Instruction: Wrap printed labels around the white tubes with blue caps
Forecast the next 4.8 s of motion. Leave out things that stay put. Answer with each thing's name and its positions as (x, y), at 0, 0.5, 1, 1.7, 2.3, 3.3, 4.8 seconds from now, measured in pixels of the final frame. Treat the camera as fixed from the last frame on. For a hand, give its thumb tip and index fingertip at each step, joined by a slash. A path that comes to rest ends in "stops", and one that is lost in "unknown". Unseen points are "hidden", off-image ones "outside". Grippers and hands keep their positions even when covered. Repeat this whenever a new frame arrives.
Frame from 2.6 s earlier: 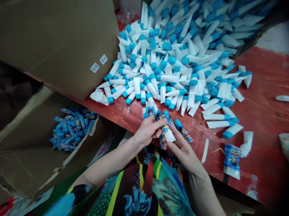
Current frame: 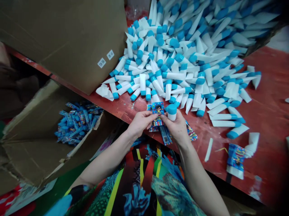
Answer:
white tube with blue cap: (172, 113) (175, 112) (182, 116) (181, 118) (174, 125) (173, 125) hidden
blue printed label sleeve: (158, 113) (164, 111) (168, 112) (165, 120) (163, 117) (166, 113) hidden
left hand: (161, 113)/(156, 119) (158, 115)/(150, 122) (150, 114)/(150, 111) (172, 111)/(161, 122) (162, 108)/(157, 117) (175, 115)/(165, 126) (168, 137)/(163, 135)
right hand: (160, 113)/(166, 114) (166, 112)/(168, 111) (170, 112)/(174, 113) (167, 115)/(170, 117) (173, 124)/(169, 115) (165, 124)/(166, 117) (179, 129)/(186, 115)

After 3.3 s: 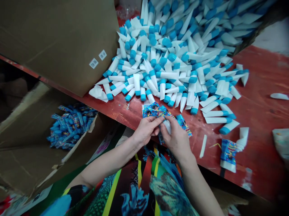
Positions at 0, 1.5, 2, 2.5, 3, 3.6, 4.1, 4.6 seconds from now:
bunch of labeled blue tubes: hidden (161, 130) (163, 126) (166, 123) (161, 120) (97, 118) hidden hidden
bunch of labeled blue tubes: hidden (179, 125) (168, 111) (182, 128) (183, 132) (170, 128) (167, 122) (173, 130)
stack of printed label sleeves: (149, 110) (149, 110) (149, 110) (149, 110) (149, 110) (149, 110) (149, 110) (155, 120)
left hand: (169, 115)/(160, 125) (164, 136)/(158, 134) unknown
right hand: (160, 124)/(161, 117) (174, 128)/(181, 113) (167, 116)/(171, 100) (175, 124)/(177, 111) (177, 131)/(174, 112) (166, 122)/(161, 121) (162, 117)/(161, 111) (164, 123)/(167, 108)

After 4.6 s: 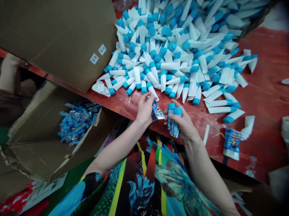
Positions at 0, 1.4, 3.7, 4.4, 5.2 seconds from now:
stack of printed label sleeves: (156, 110) (149, 107) (146, 100) stops
white tube with blue cap: hidden hidden hidden (173, 86) (181, 107)
blue printed label sleeve: hidden hidden (146, 107) (148, 107) (165, 110)
left hand: (155, 92)/(152, 93) (150, 92)/(146, 96) unknown
right hand: (165, 113)/(168, 99) (165, 112)/(166, 102) (156, 100)/(156, 103) (169, 83)/(172, 78) (167, 107)/(173, 104)

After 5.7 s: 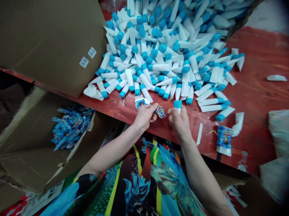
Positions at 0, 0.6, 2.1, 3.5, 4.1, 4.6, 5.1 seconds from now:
white tube with blue cap: (177, 108) (163, 120) (152, 114) (151, 109) (153, 108) (154, 107) (167, 111)
blue printed label sleeve: (160, 112) (156, 108) (144, 100) (149, 103) (153, 107) (154, 107) (169, 114)
left hand: (159, 102)/(156, 111) (156, 97)/(152, 108) (154, 101)/(150, 112) (162, 105)/(155, 114) (163, 106)/(156, 112) (165, 111)/(159, 116) (143, 110)/(137, 113)
right hand: (173, 107)/(171, 105) (161, 120)/(160, 109) (155, 117)/(156, 108) (156, 115)/(158, 109) (154, 119)/(160, 120) (155, 117)/(161, 122) (182, 103)/(183, 101)

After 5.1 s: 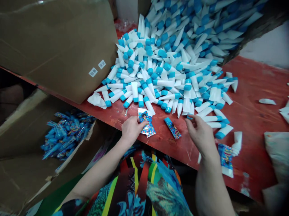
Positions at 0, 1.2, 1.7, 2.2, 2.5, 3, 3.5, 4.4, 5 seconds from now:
white tube with blue cap: hidden (154, 121) (161, 115) (167, 115) (163, 125) (158, 129) (155, 125) (155, 124) (165, 133)
blue printed label sleeve: (145, 121) (143, 118) (148, 114) (152, 121) (149, 119) (151, 120) (147, 112) (156, 125) (167, 134)
left hand: (145, 122)/(139, 125) (141, 117)/(137, 125) (155, 111)/(149, 120) (158, 111)/(150, 120) (152, 109)/(146, 119) (150, 110)/(148, 120) (157, 112)/(151, 125) (164, 123)/(152, 111) (148, 123)/(139, 124)
right hand: (183, 118)/(184, 116) (149, 124)/(150, 120) (150, 117)/(154, 115) (154, 114)/(159, 113) (161, 121)/(158, 117) (155, 128)/(154, 116) (156, 129)/(156, 122) (158, 132)/(161, 130) (174, 112)/(166, 107)

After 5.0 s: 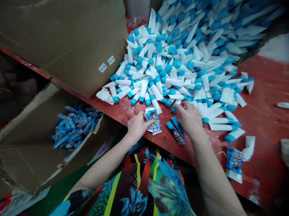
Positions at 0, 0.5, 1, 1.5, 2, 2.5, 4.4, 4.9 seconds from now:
white tube with blue cap: (176, 106) (176, 111) (176, 118) (176, 127) (169, 134) (169, 133) (173, 131) (173, 131)
blue printed label sleeve: (152, 119) (150, 116) (161, 118) (161, 125) (160, 125) (161, 123) (163, 125) (163, 128)
left hand: (154, 121)/(145, 121) (152, 118)/(149, 122) (166, 116)/(159, 124) (165, 116)/(159, 125) (161, 114)/(157, 124) (160, 113)/(157, 122) (164, 114)/(157, 126) (165, 119)/(158, 128)

